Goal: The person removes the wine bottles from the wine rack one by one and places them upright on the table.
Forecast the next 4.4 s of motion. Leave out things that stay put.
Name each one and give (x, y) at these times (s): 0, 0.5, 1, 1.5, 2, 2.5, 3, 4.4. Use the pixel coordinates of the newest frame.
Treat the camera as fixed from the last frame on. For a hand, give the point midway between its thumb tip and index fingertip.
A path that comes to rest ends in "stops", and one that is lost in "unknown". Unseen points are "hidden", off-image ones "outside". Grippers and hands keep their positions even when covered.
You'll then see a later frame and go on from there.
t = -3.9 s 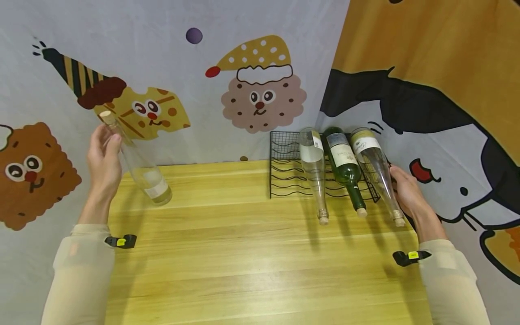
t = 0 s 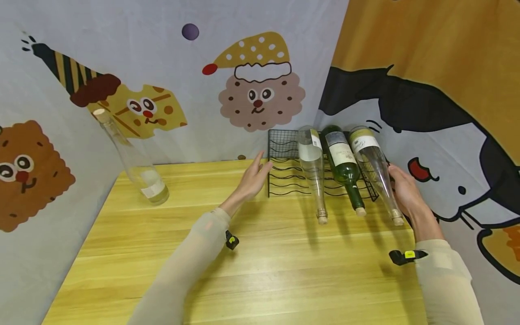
right hand: (392, 163) (392, 163) (392, 163) (390, 164) (393, 162) (400, 154) (379, 159) (324, 202)

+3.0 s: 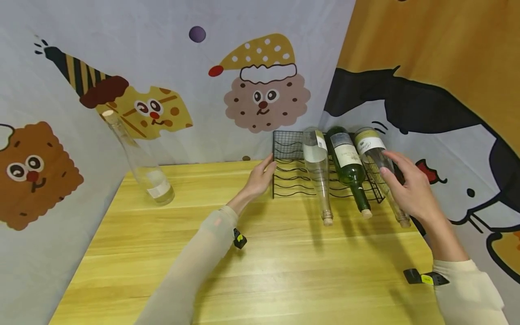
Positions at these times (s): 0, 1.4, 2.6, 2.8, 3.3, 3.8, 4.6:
right hand: (385, 160) (330, 203) (323, 215) (322, 215) (323, 213) (322, 214) (322, 199)

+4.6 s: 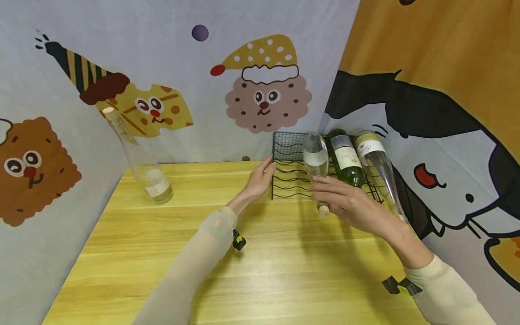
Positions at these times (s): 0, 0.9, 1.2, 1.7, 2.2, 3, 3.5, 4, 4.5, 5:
clear glass wine bottle with white label and cork: (317, 167) (316, 154) (317, 151) (318, 152) (320, 155) (324, 175) (315, 195) (305, 216) (298, 222) (296, 225)
right hand: (322, 201) (321, 171) (319, 166) (322, 163) (329, 164) (346, 171) (331, 180) (313, 187) (302, 194) (297, 195)

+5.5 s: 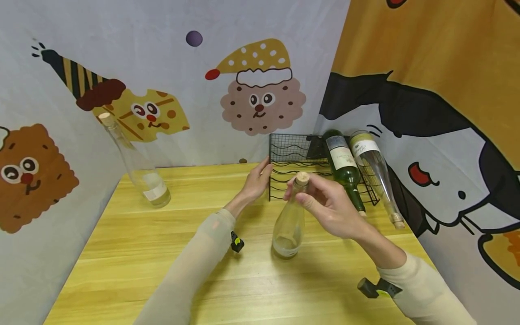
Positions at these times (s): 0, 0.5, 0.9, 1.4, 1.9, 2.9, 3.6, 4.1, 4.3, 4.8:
right hand: (292, 193) (293, 192) (293, 190) (292, 189) (295, 186) (328, 175) (363, 161) (390, 156) (396, 156) (398, 163)

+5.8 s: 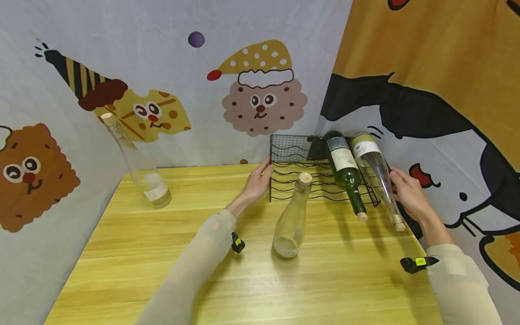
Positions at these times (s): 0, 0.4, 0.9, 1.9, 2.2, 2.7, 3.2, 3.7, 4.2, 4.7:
clear glass wine bottle with white label and cork: (292, 224) (292, 224) (292, 224) (292, 224) (292, 224) (292, 224) (291, 224) (291, 224) (288, 223) (275, 215)
left hand: (272, 159) (272, 160) (270, 156) (283, 163) (296, 176) (304, 188) (309, 192) (309, 193) (308, 191) (292, 180)

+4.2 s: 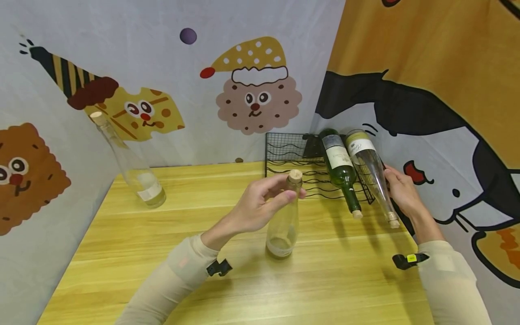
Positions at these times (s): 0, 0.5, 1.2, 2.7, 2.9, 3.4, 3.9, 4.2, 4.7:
clear glass wine bottle with white label and cork: (284, 222) (271, 214) (250, 200) (204, 178) (199, 177) (184, 171) (175, 170) (170, 168) (163, 167)
left hand: (302, 190) (287, 179) (255, 162) (197, 134) (188, 131) (171, 126) (159, 123) (153, 122) (149, 121)

